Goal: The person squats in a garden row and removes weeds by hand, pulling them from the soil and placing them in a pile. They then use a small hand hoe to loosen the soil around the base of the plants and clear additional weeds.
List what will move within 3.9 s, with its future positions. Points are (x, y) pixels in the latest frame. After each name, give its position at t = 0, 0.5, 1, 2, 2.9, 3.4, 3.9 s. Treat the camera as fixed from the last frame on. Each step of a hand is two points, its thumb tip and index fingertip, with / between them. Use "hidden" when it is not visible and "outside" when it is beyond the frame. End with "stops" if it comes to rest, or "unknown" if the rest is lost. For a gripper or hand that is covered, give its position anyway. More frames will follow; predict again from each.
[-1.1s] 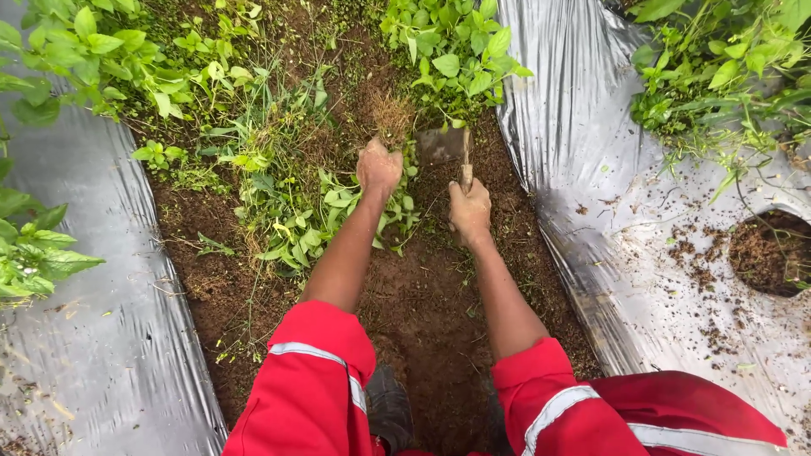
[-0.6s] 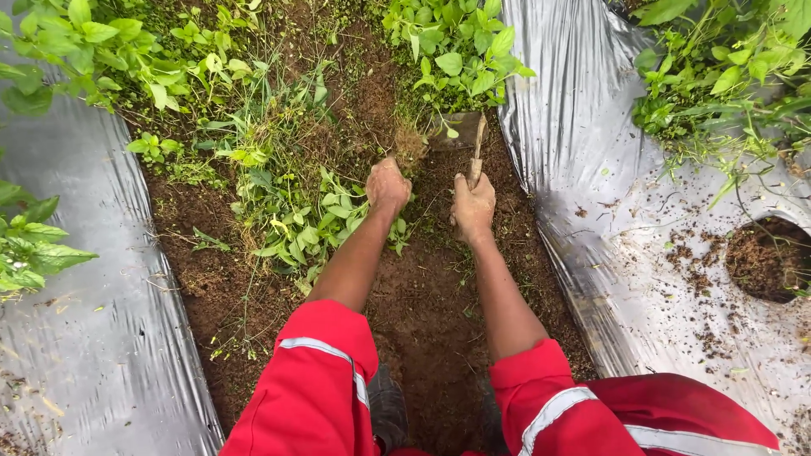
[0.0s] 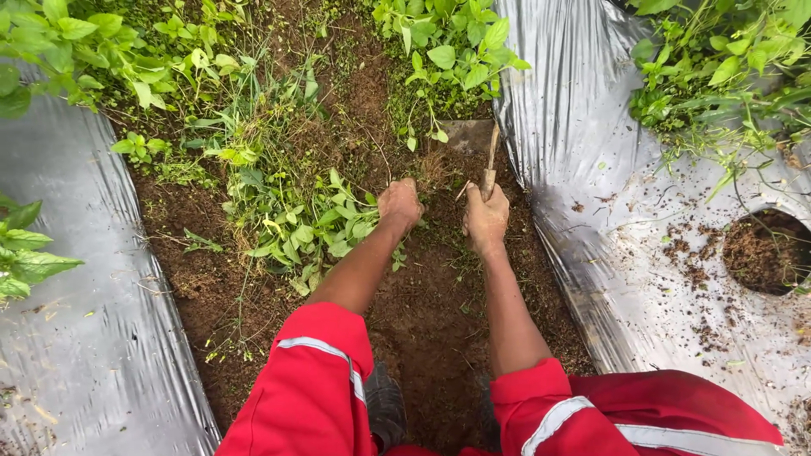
small hand hoe: (487, 147) (516, 165) (507, 170) (510, 163) (514, 171) stops
leafy weed clump with brown roots: (413, 190) (428, 177) (435, 179) (428, 187) (426, 196) (434, 227) (438, 223)
left hand: (423, 210)/(414, 199) (447, 182)/(428, 184) (440, 189)/(435, 186) (450, 189)/(433, 202) (429, 209)/(424, 211) (440, 241)/(449, 222) (434, 237)/(438, 213)
right hand: (472, 184)/(474, 196) (488, 206)/(487, 220) (485, 211)/(486, 229) (484, 205)/(484, 216) (490, 212)/(490, 223) (497, 219)/(498, 228) (488, 216)/(490, 225)

